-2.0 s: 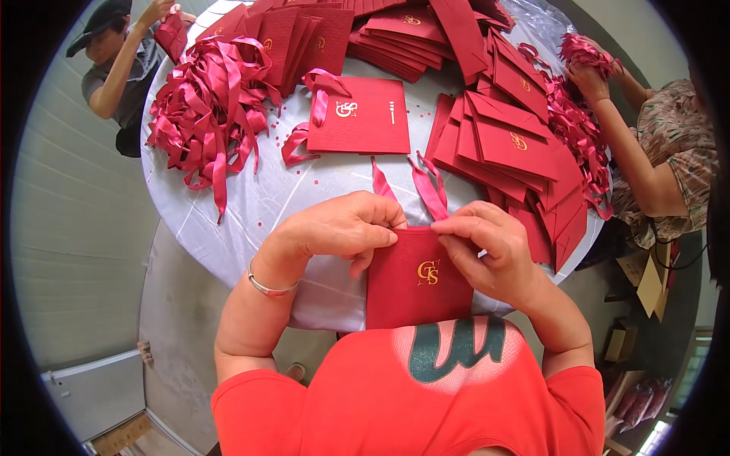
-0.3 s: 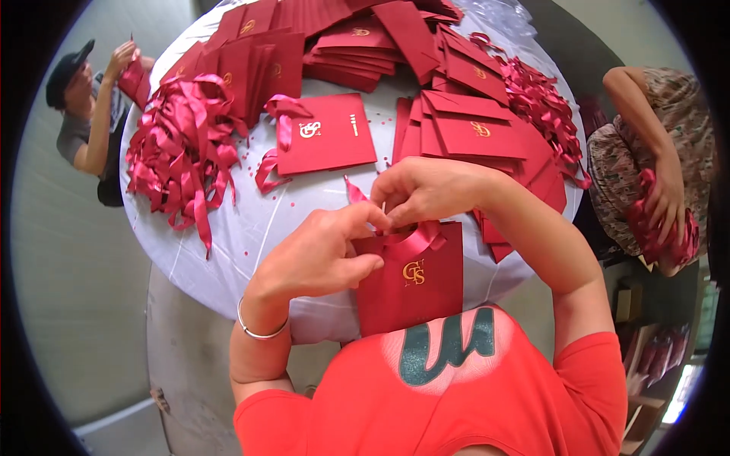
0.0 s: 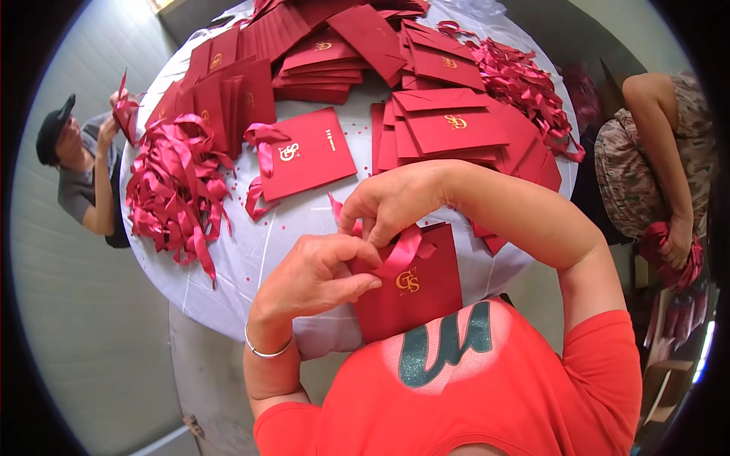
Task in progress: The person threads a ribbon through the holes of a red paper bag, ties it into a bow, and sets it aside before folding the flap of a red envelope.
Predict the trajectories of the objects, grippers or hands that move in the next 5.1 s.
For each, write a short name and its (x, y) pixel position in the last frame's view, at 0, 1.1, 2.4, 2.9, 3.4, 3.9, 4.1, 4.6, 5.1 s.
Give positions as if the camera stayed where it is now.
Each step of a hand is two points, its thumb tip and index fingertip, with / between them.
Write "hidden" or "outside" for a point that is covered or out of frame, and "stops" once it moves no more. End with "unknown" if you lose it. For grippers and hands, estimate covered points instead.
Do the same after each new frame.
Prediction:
pink satin ribbon: (399, 256) (383, 249) (404, 276) (410, 293) (402, 299) (394, 257) (398, 252) stops
left hand: (374, 282)/(375, 264) (357, 282)/(358, 264) (364, 258)/(373, 252) (362, 263)/(372, 257) (365, 267)/(363, 247) (367, 280)/(363, 257) (360, 267)/(358, 251) (365, 228)/(344, 244) (375, 228)/(361, 231)
right hand: (371, 255)/(353, 249) (373, 249)/(355, 233) (405, 235)/(391, 235) (368, 249)/(362, 242) (367, 251)/(357, 236) (361, 158)/(354, 153) (371, 150)/(371, 137) (423, 227)/(432, 213) (406, 263)/(401, 234)

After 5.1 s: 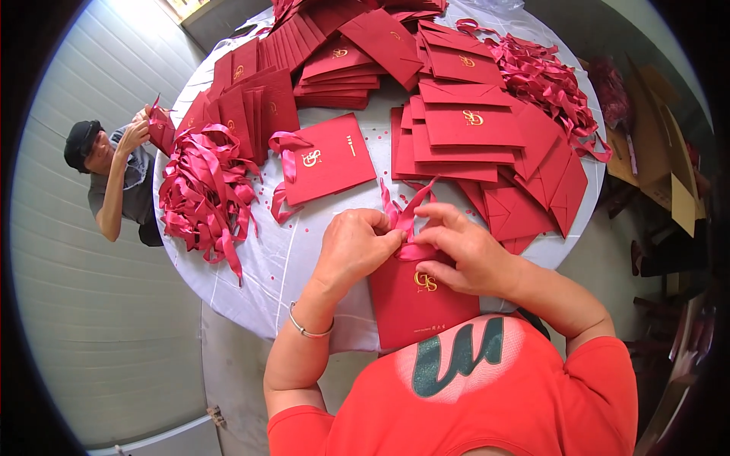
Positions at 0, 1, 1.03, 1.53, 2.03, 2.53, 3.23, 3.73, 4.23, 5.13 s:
red paper bag with gold logo: (424, 296) (422, 294) (422, 294) (417, 292) (413, 293) (415, 284) (374, 197) (345, 129) (345, 110) (343, 199)
pink satin ribbon: (415, 251) (406, 252) (408, 251) (411, 254) (407, 254) (405, 248) (360, 164) (346, 89) (358, 65) (333, 148)
stack of red bags with ribbon handles: (326, 158) (326, 158) (326, 158) (326, 158) (326, 158) (326, 158) (326, 158) (326, 158) (311, 182) (360, 266)
left hand: (396, 232)/(383, 234) (366, 209)/(368, 197) (365, 209)/(367, 197) (357, 207)/(359, 197) (355, 206)/(359, 199) (352, 207)/(357, 200) (293, 183)/(293, 172) (320, 192)/(309, 184) (258, 185)/(251, 182) (283, 189)/(294, 174)
right hand: (424, 267)/(418, 238) (427, 264)/(420, 240) (429, 258)/(425, 232) (439, 234)/(438, 226) (410, 238)/(430, 235) (423, 201)/(428, 211) (398, 159)/(403, 145) (363, 85)/(364, 83) (380, 62)/(375, 70) (352, 144)/(355, 139)

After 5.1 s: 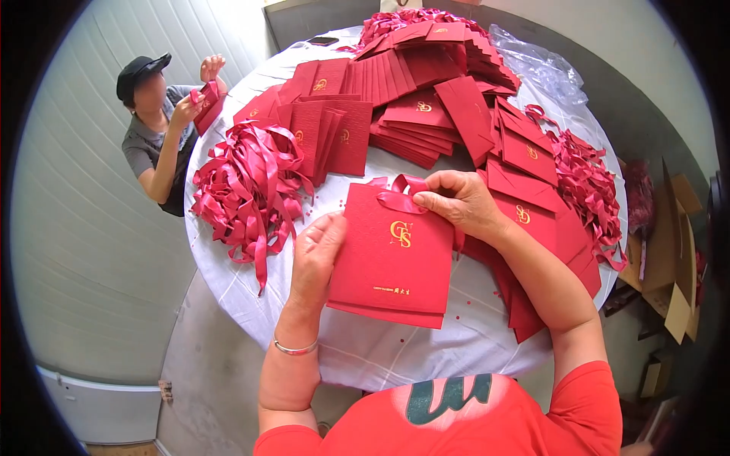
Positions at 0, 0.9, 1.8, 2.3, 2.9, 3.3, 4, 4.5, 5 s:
red paper bag with gold logo: (394, 251) (353, 224) (379, 169) (362, 161) stops
pink satin ribbon: (399, 202) (337, 180) (379, 136) (363, 127) stops
stack of red bags with ribbon handles: (390, 316) (403, 235) (427, 188) (407, 171) stops
flat folded red paper bag: (522, 205) (522, 205) (522, 205) (522, 205) (522, 198) (505, 223) (434, 272) (410, 244) (423, 235)
left hand: (342, 224)/(355, 212) (307, 216)/(319, 200) (340, 215)/(328, 200) (373, 231)/(364, 205) (389, 247)/(378, 220) (401, 246)/(402, 235) (404, 258)/(399, 222) (368, 224)/(369, 210) (351, 225)/(370, 217)
right hand: (415, 201)/(417, 197) (440, 200)/(445, 226) (412, 156)/(404, 125) (382, 138)/(390, 128) (514, 234)/(524, 205) (528, 252)/(529, 235) (470, 296)/(462, 288) (477, 270)/(473, 245) (479, 260)/(479, 230)

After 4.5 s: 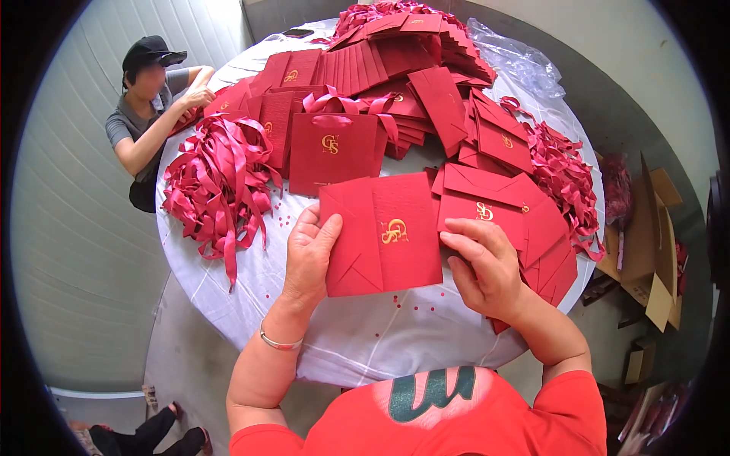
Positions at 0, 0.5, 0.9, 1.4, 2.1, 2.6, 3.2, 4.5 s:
flat folded red paper bag: (380, 235) (392, 226) (402, 311) (409, 335) (408, 332) stops
pink satin ribbon: hidden hidden hidden hidden (572, 182) (558, 147) (474, 159) (498, 235)
left hand: (338, 216)/(338, 201) (320, 216)/(339, 209) (358, 254)/(367, 237) (399, 292)/(396, 288) (402, 297)/(394, 288) (398, 290)/(391, 286) (402, 290)/(397, 287) (406, 301)/(420, 294)
right hand: (450, 261)/(445, 235) (452, 251)/(451, 220) (445, 266)/(428, 254) (432, 283)/(432, 266) (579, 173)/(578, 171) (566, 141)/(565, 141) (473, 164)/(470, 154) (441, 308)/(442, 299)

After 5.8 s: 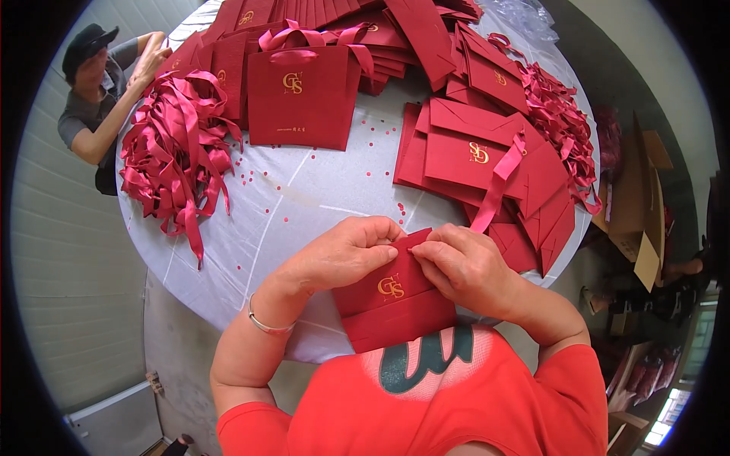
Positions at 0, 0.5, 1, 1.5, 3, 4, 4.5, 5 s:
flat folded red paper bag: (395, 294) (393, 297) (401, 301) (412, 314) (397, 299) (393, 298) stops
pink satin ribbon: (497, 188) (503, 182) (514, 175) (483, 227) (418, 251) (414, 246) stops
left hand: (395, 252)/(406, 248) (395, 251)/(405, 238) (418, 253)/(401, 238) (422, 267)/(410, 251) (401, 252)/(402, 232) (393, 248)/(394, 228) (389, 241)/(388, 230) (390, 239)/(385, 230)
right hand: (425, 259)/(423, 251) (404, 251)/(411, 243) (419, 235)/(427, 228) (415, 252)/(428, 249) (410, 203)/(425, 211) (376, 173)/(383, 174) (423, 250)/(420, 213) (418, 256)/(407, 236)

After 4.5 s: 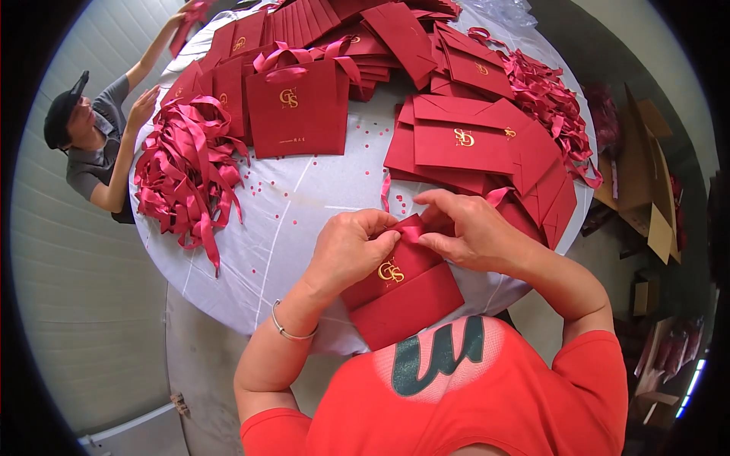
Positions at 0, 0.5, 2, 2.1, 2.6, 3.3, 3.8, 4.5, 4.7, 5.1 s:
pink satin ribbon: (411, 234) (413, 235) (419, 240) (405, 236) (393, 234) (391, 219) (386, 258) (384, 201) (382, 201) (420, 271)
left hand: (394, 234)/(392, 224) (394, 233)/(389, 225) (377, 234)/(379, 215) (369, 233)/(378, 214) (357, 248)/(364, 236) (354, 254)/(366, 257) (354, 253)/(363, 260) (350, 252)/(366, 257) (350, 254)/(367, 260) (355, 259)/(365, 248)
right hand: (425, 238)/(419, 204) (419, 242)/(408, 225) (439, 241)/(433, 232) (412, 240)/(406, 230) (405, 237)/(401, 230) (410, 230)/(399, 226) (392, 263)/(392, 257) (381, 256)/(381, 249) (373, 257)/(372, 252) (381, 226)/(386, 222)

